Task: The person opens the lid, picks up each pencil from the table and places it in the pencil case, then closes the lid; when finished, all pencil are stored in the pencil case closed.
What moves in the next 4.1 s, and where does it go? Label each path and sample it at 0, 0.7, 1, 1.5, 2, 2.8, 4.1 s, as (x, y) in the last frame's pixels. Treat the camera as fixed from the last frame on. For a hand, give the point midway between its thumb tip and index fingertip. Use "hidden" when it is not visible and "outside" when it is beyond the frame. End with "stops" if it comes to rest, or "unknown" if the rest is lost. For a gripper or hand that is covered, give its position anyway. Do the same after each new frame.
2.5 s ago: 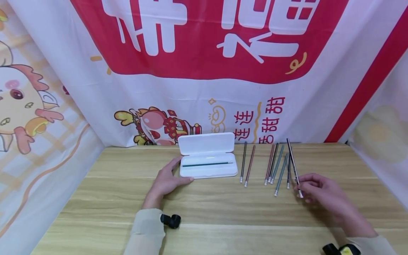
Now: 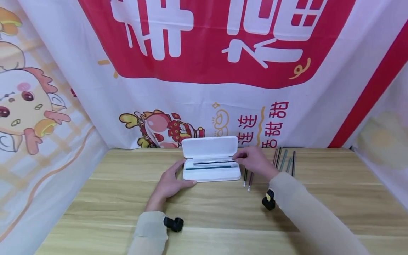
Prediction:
right hand: (231, 159) (223, 162) (223, 163) (223, 163) (232, 157) (263, 171) (289, 181)

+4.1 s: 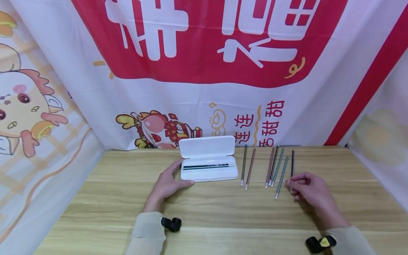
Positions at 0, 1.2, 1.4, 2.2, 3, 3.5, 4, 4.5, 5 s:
dark blue striped pencil: (293, 171) (294, 171) (294, 171) (293, 172) (294, 170) (299, 163) (293, 162) (286, 163) (276, 166)
right hand: (286, 180) (291, 182) (291, 183) (292, 185) (293, 181) (299, 174) (294, 174) (288, 174) (281, 179)

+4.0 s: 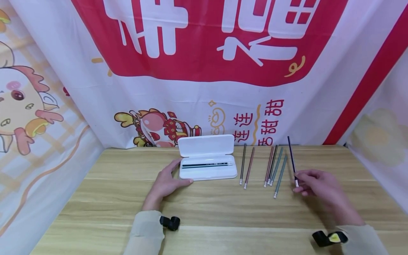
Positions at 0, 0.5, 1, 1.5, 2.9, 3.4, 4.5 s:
dark blue striped pencil: (293, 161) (285, 162) (276, 165) (264, 168) (216, 157) (209, 161) (207, 163)
right hand: (293, 173) (287, 173) (280, 178) (271, 182) (231, 157) (226, 158) (224, 161)

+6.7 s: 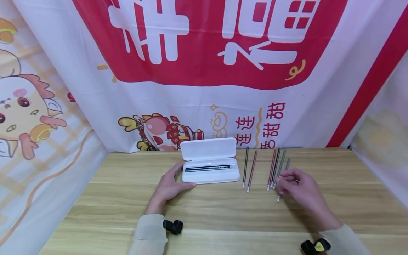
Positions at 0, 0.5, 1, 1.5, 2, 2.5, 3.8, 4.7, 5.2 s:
teal striped pencil: (284, 176) (284, 176) (284, 179) (284, 179) (287, 181) (287, 180) (280, 167) (274, 162) (272, 161)
right hand: (275, 176) (281, 184) (279, 186) (279, 188) (281, 190) (286, 191) (293, 176) (291, 172) (289, 172)

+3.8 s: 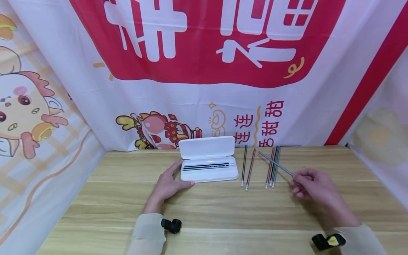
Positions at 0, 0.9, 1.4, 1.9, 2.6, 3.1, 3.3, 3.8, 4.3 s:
teal striped pencil: (279, 165) (273, 160) (270, 160) (249, 161) (228, 157) (215, 161) (212, 162) (209, 162) (207, 163)
right hand: (291, 175) (290, 170) (287, 171) (266, 166) (240, 157) (229, 158) (226, 159) (222, 160) (218, 162)

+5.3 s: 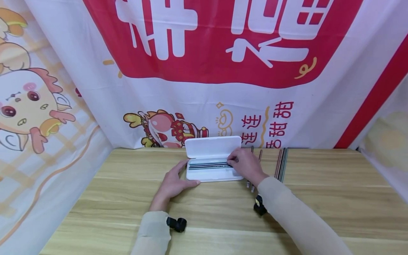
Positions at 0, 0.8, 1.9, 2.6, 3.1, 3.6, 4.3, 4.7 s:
teal striped pencil: (284, 166) (284, 166) (284, 166) (284, 166) (288, 168) (291, 170) (296, 173) (300, 167)
dark striped pencil: (282, 164) (282, 164) (282, 164) (282, 164) (282, 164) (288, 168) (291, 170) (291, 170)
right hand: (225, 162) (231, 159) (271, 171) (280, 175) (278, 176) (282, 178) (287, 181) (290, 175)

